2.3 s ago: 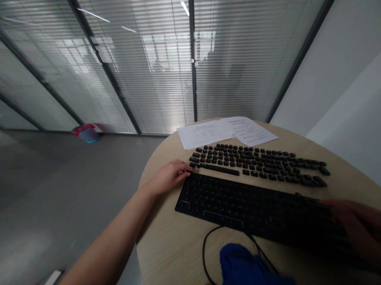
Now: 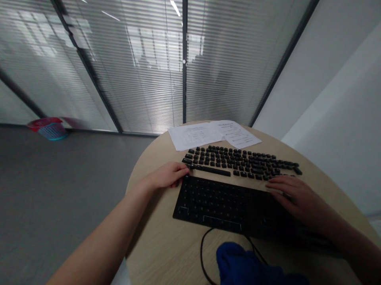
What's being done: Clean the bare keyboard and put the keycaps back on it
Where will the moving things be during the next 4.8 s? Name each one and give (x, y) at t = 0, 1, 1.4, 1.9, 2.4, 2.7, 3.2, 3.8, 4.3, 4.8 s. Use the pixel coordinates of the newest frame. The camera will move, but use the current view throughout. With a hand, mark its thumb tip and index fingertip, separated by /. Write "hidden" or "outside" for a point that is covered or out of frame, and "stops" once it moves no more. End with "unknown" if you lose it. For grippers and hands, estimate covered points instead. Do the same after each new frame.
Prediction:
black keycap: (210, 147) (209, 147) (210, 143) (198, 176) (198, 179) stops
left hand: (191, 171)/(188, 179) (190, 171)/(183, 180) (190, 174)/(185, 181) (187, 180)/(191, 181) (185, 183)/(191, 182) (186, 184)/(191, 183) (187, 183)/(190, 181) (189, 175)/(186, 180) stops
right hand: (273, 193)/(266, 189) (209, 146)/(207, 145) (211, 145)/(208, 141) (200, 180)/(195, 173) (200, 181)/(195, 175) (199, 182)/(195, 178) (197, 180)/(193, 176) (222, 143)/(220, 141) (215, 146)/(213, 144) (215, 145)/(212, 144)

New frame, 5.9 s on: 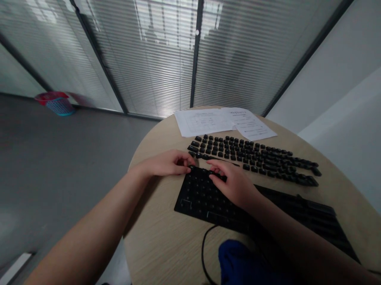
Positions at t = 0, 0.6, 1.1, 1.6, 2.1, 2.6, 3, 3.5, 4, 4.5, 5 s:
black keycap: (227, 138) (227, 138) (227, 138) (227, 138) (227, 138) (227, 138) (227, 138) (227, 138) (227, 136) (229, 132) (216, 172)
left hand: (191, 172)/(195, 170) (188, 173)/(195, 171) (189, 172)/(196, 171) (190, 172)/(196, 171) (188, 174)/(195, 171) (192, 168)/(194, 166) (207, 175)/(208, 171) (208, 175)/(209, 174) (198, 151)/(198, 160) (199, 155)/(192, 167) (202, 158)/(198, 169)
right hand: (213, 176)/(206, 163) (212, 176)/(205, 163) (212, 175)/(206, 162) (212, 175)/(205, 162) (223, 166)/(216, 156) (234, 172)/(226, 169) (254, 143)/(250, 143) (246, 135)/(243, 135) (229, 137)/(227, 135) (231, 135)/(229, 132) (218, 175)/(214, 172)

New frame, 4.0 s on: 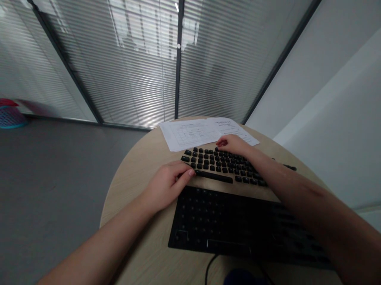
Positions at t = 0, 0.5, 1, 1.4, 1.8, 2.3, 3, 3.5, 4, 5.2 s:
black keycap: (217, 148) (220, 145) (212, 190) stops
left hand: (193, 171)/(193, 181) (194, 175)/(187, 189) (196, 177)/(192, 188) (192, 175)/(190, 186) (193, 175)/(190, 186) (193, 175)/(191, 186) (193, 174)/(190, 185) (192, 175)/(189, 184) (192, 174)/(189, 184) (196, 179)/(190, 192)
right hand: (219, 149)/(216, 146) (222, 148)/(220, 145) (215, 193)/(209, 190) (215, 195)/(209, 192) (215, 196)/(208, 194) (214, 195)/(209, 198) (214, 195)/(207, 197) (212, 196)/(207, 199) (216, 192)/(212, 196) (223, 148)/(219, 145)

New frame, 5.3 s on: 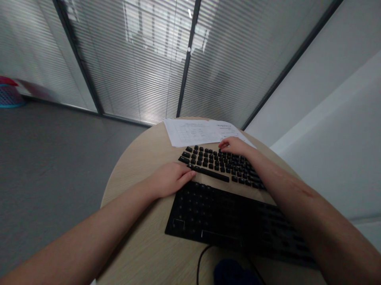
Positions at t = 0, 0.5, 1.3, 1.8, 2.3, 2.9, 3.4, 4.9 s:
black keycap: (220, 150) (222, 159) (214, 191) stops
right hand: (222, 152)/(219, 149) (224, 159)/(219, 157) (218, 193)/(211, 192) (217, 192)/(212, 192) (218, 193)/(212, 192) (215, 194)/(211, 193) (216, 194)/(212, 176) (227, 152)/(223, 151)

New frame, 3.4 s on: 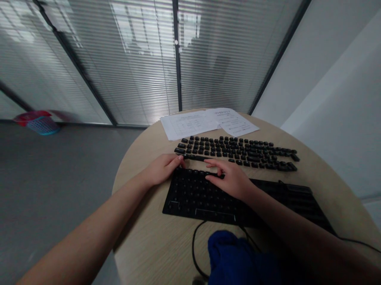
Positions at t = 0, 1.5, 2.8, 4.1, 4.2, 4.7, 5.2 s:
black keycap: (221, 138) (221, 136) (215, 174) stops
right hand: (209, 177)/(204, 162) (224, 138)/(220, 137) (217, 177)/(213, 176) (231, 152)/(226, 153) (235, 142)/(231, 142) (227, 137)/(225, 136) (226, 146)/(224, 144)

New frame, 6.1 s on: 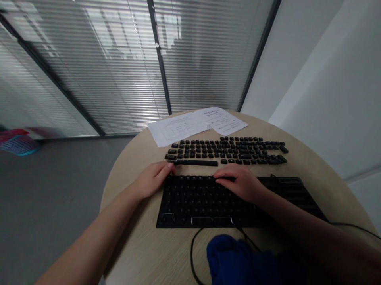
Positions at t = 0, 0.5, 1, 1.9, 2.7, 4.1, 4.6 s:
black keycap: (222, 138) (222, 138) (222, 138) (222, 138) (222, 138) (220, 136) (221, 126)
left hand: (174, 164)/(174, 178) (173, 165)/(174, 177) (173, 164)/(174, 177) (183, 174)/(176, 180) (191, 173)/(179, 180) (214, 193)/(216, 179) (204, 185)/(207, 175)
right hand: (217, 180)/(214, 181) (217, 180)/(213, 181) (216, 181)/(213, 182) (217, 180)/(213, 183) (233, 135)/(228, 134) (222, 137)/(217, 135) (223, 127)/(219, 123)

